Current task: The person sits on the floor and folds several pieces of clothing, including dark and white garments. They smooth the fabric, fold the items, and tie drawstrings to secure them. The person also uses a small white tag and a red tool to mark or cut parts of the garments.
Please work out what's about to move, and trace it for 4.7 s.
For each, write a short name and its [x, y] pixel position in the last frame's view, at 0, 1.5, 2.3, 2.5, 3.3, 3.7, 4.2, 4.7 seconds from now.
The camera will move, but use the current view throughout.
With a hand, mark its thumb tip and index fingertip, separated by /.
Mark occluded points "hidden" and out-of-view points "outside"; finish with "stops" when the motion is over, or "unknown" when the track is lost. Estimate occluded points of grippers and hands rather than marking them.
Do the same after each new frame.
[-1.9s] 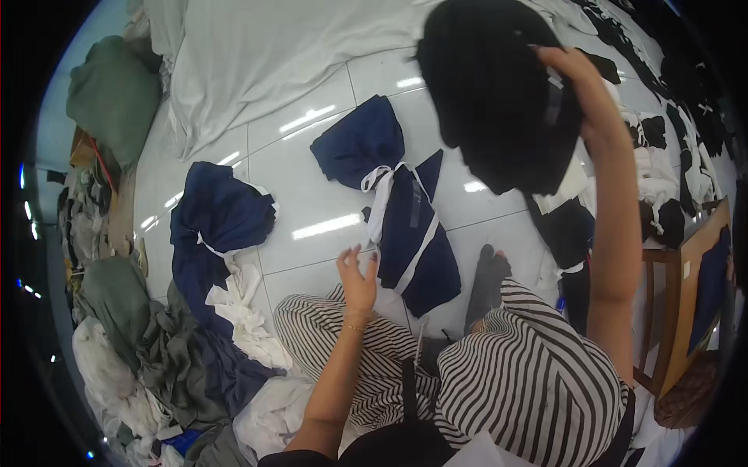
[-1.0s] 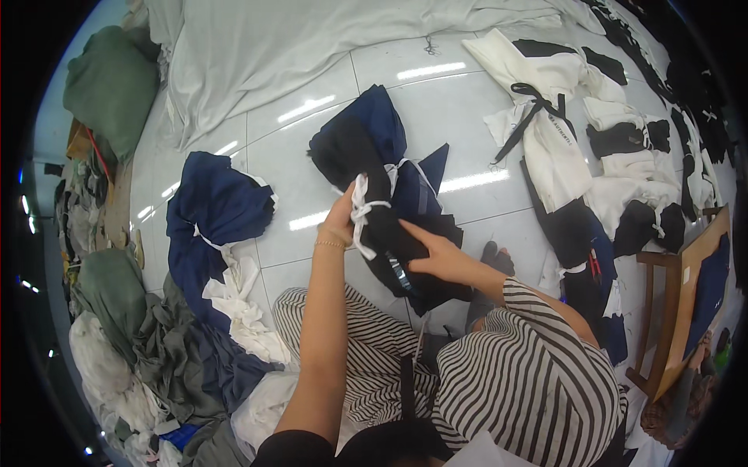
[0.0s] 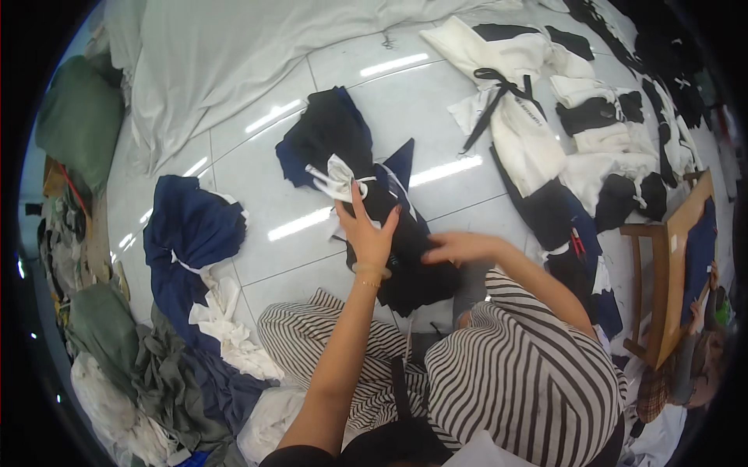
black garment bundle with white tie: [368, 198] [339, 117] stops
white printed garment bundle with black tie: [505, 96] [469, 157] [368, 212] [371, 202] [371, 203] [369, 201] [383, 191] [373, 199]
white fabric tie strip: [397, 187] [397, 187] [397, 187] [399, 182] [411, 184] [447, 154] [313, 191] [358, 185]
left hand: [397, 210]/[351, 182] [383, 178]/[426, 166] [357, 194]/[310, 184] [378, 190]/[320, 173] [376, 192]/[321, 176] [379, 188]/[325, 176] [401, 170]/[358, 166] [334, 275]/[338, 266]
right hand: [433, 259]/[432, 244] [580, 187]/[527, 132] [403, 242]/[399, 226] [418, 191]/[422, 186] [436, 188]/[437, 196] [519, 140]/[528, 153] [319, 188]/[314, 185] [436, 161]/[432, 159]

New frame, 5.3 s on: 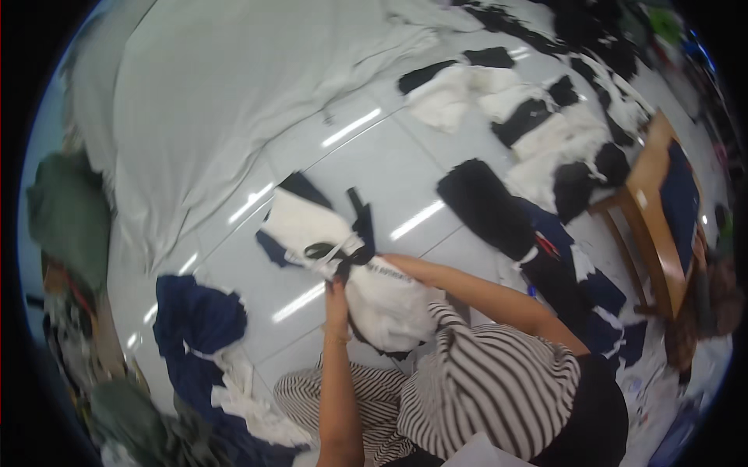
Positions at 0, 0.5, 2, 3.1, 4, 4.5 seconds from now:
black garment bundle with white tie: [310, 196] [312, 195] [343, 265] [323, 294] [340, 296] [340, 295]
white printed garment bundle with black tie: [351, 266] [348, 269] [384, 235] [323, 271] stops
white fabric tie strip: [333, 253] [333, 253] [333, 253] [370, 217] [321, 292] [317, 292]
left hand: [336, 277]/[336, 272] [318, 293]/[313, 285] [406, 282]/[388, 266] [388, 299]/[371, 276] [321, 326]/[315, 327] [314, 301]/[305, 303]
right hand: [374, 256]/[364, 267] [365, 277]/[363, 246] [406, 236]/[399, 210] [392, 193]/[391, 199] [352, 278]/[355, 271] [352, 277]/[355, 270]

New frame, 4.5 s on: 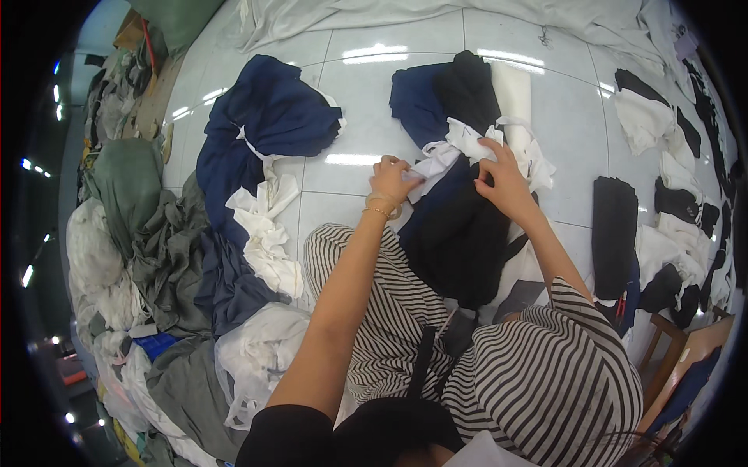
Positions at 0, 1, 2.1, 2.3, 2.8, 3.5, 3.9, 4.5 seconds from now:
black garment bundle with white tie: [467, 193] [468, 186] [417, 195] [398, 190] [387, 197] [383, 200] [379, 205] [388, 206]
white printed garment bundle with black tie: [522, 163] [522, 163] [456, 156] [431, 170] [412, 177] [404, 178] [400, 183] [417, 182]
small navy garment bundle: [423, 128] [423, 128] [470, 152] [455, 148] [444, 154] [454, 140] [455, 143] [494, 59]
white fabric tie strip: [427, 169] [443, 155] [453, 132] [404, 125] [385, 130] [380, 140] [375, 143] [444, 152]
left hand: [414, 175]/[403, 169] [417, 170]/[408, 165] [426, 142]/[387, 140] [396, 142]/[365, 139] [382, 141]/[374, 134] [377, 151]/[375, 146] [372, 154]/[374, 149] [391, 153]/[379, 152]
right hand: [480, 184]/[489, 180] [477, 184]/[486, 182] [410, 206]/[426, 163] [403, 215]/[405, 179] [465, 192]/[464, 189] [438, 167]/[440, 155] [434, 188]/[439, 185] [451, 163]/[453, 172]

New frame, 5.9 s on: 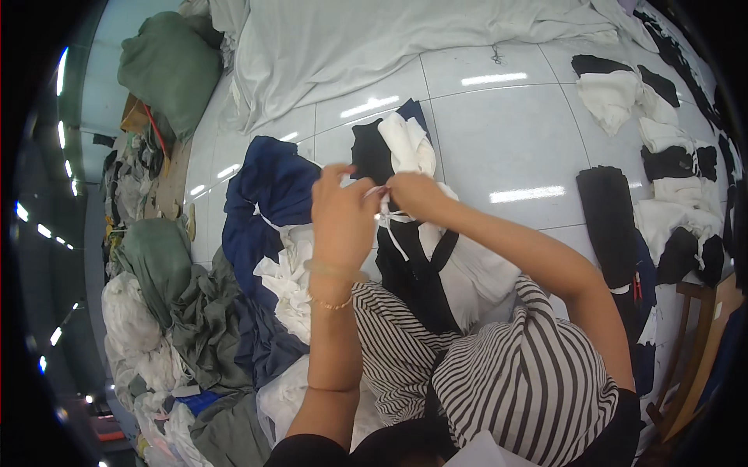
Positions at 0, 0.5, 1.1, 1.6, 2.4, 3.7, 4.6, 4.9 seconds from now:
white fabric tie strip: [383, 196] [391, 207] [384, 198] [400, 203] [429, 205] [418, 204] [417, 208] [412, 211]
left hand: [378, 193]/[374, 200] [382, 195]/[395, 189] [350, 202]/[352, 203] [329, 209]/[334, 220] [405, 212]/[386, 192] [406, 177]/[409, 182] [399, 232]/[399, 240] [402, 230]/[401, 237]
right hand: [394, 194]/[395, 194] [403, 206]/[404, 207] [430, 187]/[416, 189] [468, 127]/[477, 146] [508, 117]/[514, 135] [489, 230]/[490, 233] [429, 196]/[430, 201] [427, 202]/[421, 202]

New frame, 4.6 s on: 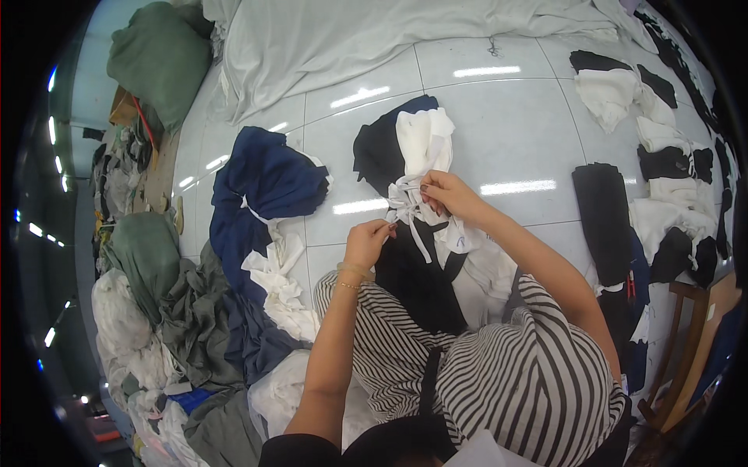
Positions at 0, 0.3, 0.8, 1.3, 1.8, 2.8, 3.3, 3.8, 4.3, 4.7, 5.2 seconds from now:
black garment bundle with white tie: [403, 231] [403, 231] [403, 231] [403, 231] [403, 231] [403, 231] [403, 231] [425, 228] [530, 131] [544, 156] [530, 152]
white printed garment bundle with black tie: [446, 216] [446, 216] [446, 216] [446, 216] [446, 216] [446, 216] [446, 216] [455, 216] [572, 122] [584, 144] [576, 148]
small navy garment bundle: [417, 104] [417, 104] [417, 104] [417, 104] [417, 104] [417, 104] [417, 104] [440, 102] hidden hidden hidden
white fabric tie strip: [409, 201] [405, 204] [414, 201] [407, 220] [415, 218] [419, 208] [420, 205] [415, 188] [546, 47] [549, 104] [549, 104]
bunch of white fabric scraps: [278, 280] [278, 280] [278, 280] [278, 280] [278, 280] [278, 280] [278, 280] [278, 280] [278, 280] [278, 280] [270, 295]
left hand: [391, 225]/[391, 234] [394, 223]/[393, 231] [413, 180]/[403, 184] [326, 272]/[342, 267] [413, 197]/[419, 189] [396, 210]/[395, 208] [387, 210]/[385, 205] [415, 223]/[410, 216] [536, 84]/[500, 66] [554, 251]/[534, 209] [294, 265]/[282, 253]
right hand: [423, 189]/[423, 195] [420, 196]/[414, 195] [424, 203]/[419, 203] [430, 198]/[424, 200] [433, 211]/[429, 203] [464, 176]/[461, 186] [478, 181]/[473, 183] [456, 237]/[459, 204] [593, 122]/[585, 114] [600, 177]/[612, 160] [524, 233]/[512, 208]

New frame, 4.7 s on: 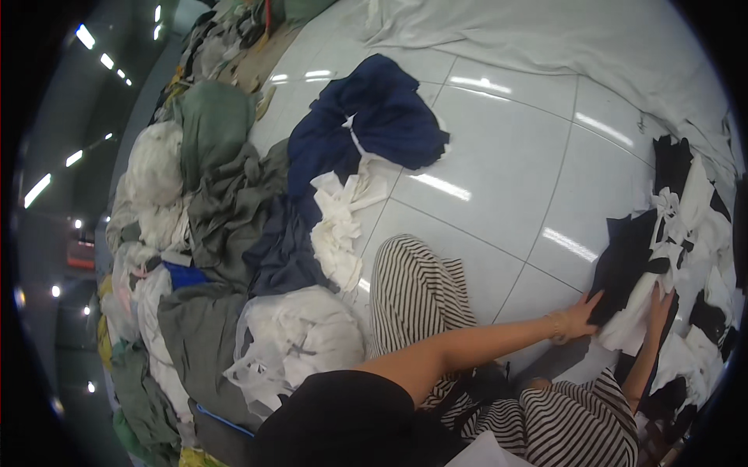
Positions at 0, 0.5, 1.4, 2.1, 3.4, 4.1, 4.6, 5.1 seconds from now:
large navy garment bundle: [356, 134] [356, 134] [344, 138] [430, 162] [490, 224] [491, 233] stops
bunch of white fabric scraps: [341, 222] [327, 227] [336, 261] stops
white tag with blue writing: hidden hidden hidden [424, 134] [555, 223] [547, 237] [542, 245] [542, 245]
left hand: [594, 331]/[598, 284] [363, 211]/[358, 193] [337, 161]/[335, 160] [446, 172]/[443, 177] [544, 224]/[539, 222] [527, 222]/[532, 206] [459, 190]/[450, 182] [501, 244]/[468, 226]
right hand: [657, 290]/[674, 283] [582, 301]/[586, 274] [574, 332]/[580, 305] [551, 348]/[553, 332] [539, 299]/[532, 295] [573, 248]/[571, 245] [576, 276]/[584, 266] [514, 313]/[535, 282]

